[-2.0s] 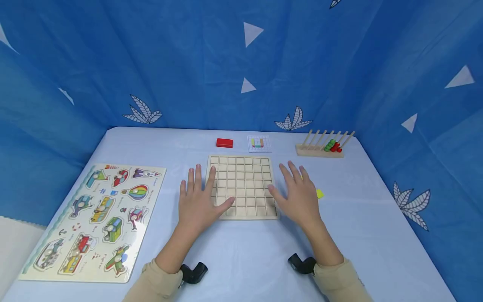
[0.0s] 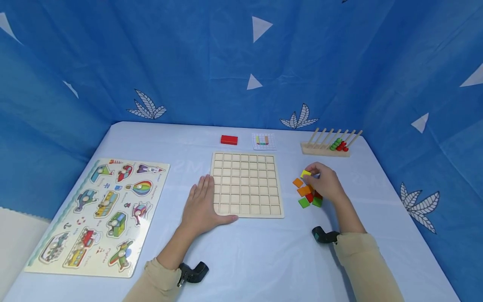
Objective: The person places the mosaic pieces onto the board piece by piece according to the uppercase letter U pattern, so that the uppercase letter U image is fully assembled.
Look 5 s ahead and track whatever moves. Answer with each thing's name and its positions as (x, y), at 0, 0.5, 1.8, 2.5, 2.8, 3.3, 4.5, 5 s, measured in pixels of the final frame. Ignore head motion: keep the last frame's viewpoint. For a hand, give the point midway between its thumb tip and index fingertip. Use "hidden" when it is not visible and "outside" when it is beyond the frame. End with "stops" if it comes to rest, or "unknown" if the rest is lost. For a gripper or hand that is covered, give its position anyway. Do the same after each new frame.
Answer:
yellow square mosaic tile: (306, 174) (288, 166) (242, 162) (230, 162) (228, 162) stops
right hand: (306, 174) (288, 166) (241, 162) (229, 162) (227, 162) (225, 163) (227, 166) (234, 166)

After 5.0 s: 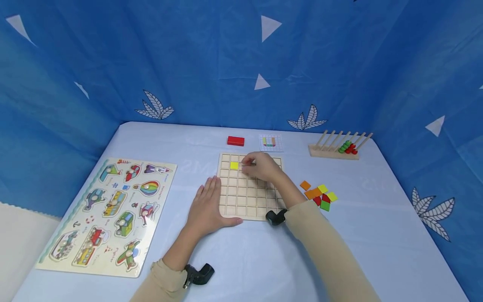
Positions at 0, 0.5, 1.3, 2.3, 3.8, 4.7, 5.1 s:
yellow square mosaic tile: (322, 189) (322, 189) (322, 189) (322, 189) (325, 186) (297, 173) (282, 170)
right hand: (241, 167) (263, 168) (305, 175) (322, 185) (326, 186) (297, 172) (281, 170)

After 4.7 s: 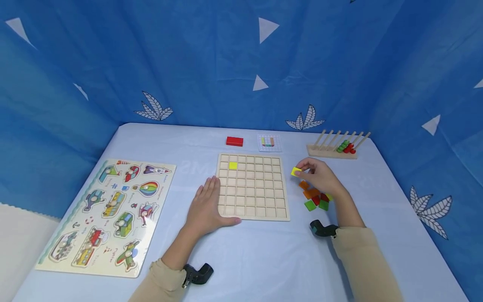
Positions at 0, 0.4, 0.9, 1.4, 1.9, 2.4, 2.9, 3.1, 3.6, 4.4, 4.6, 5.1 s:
yellow square mosaic tile: (296, 172) (280, 169) (263, 168) (251, 167) (243, 168) (237, 171) stops
right hand: (296, 172) (280, 169) (262, 167) (250, 166) (241, 167) (235, 170) (231, 172) (231, 173) (231, 174) (244, 172) (256, 171) (289, 173)

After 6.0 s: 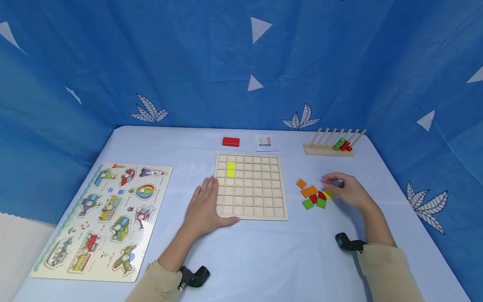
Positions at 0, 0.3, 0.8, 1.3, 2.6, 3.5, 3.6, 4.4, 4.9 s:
yellow square mosaic tile: (328, 194) (328, 194) (328, 193) (329, 193) (291, 177) (252, 176) (248, 176) (231, 180) (230, 181)
right hand: (324, 182) (326, 187) (328, 192) (329, 194) (292, 177) (251, 176) (247, 176) (229, 180) (227, 182)

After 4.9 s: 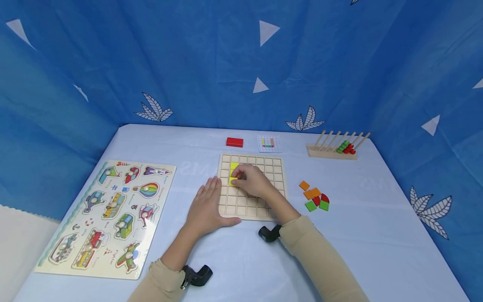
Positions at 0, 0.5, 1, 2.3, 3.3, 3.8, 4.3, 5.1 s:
red square mosaic tile: (325, 198) (325, 198) (325, 198) (325, 198) (325, 198) (328, 197) (330, 195) (332, 192)
right hand: (231, 182) (231, 182) (231, 184) (297, 181) (324, 191) (327, 192) (329, 195) (331, 195)

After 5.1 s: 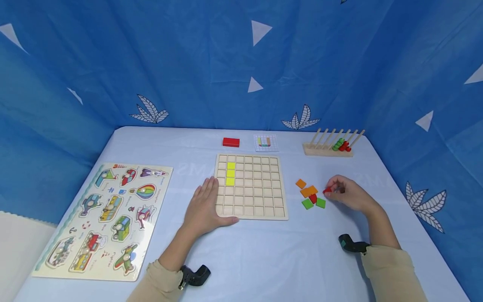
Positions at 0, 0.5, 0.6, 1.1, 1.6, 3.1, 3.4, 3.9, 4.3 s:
red square mosaic tile: (328, 190) (313, 179) (308, 178) (285, 175) (269, 173) (232, 184) (229, 185) stops
right hand: (328, 192) (309, 181) (302, 180) (283, 179) (265, 176) (227, 188) (225, 189) stops

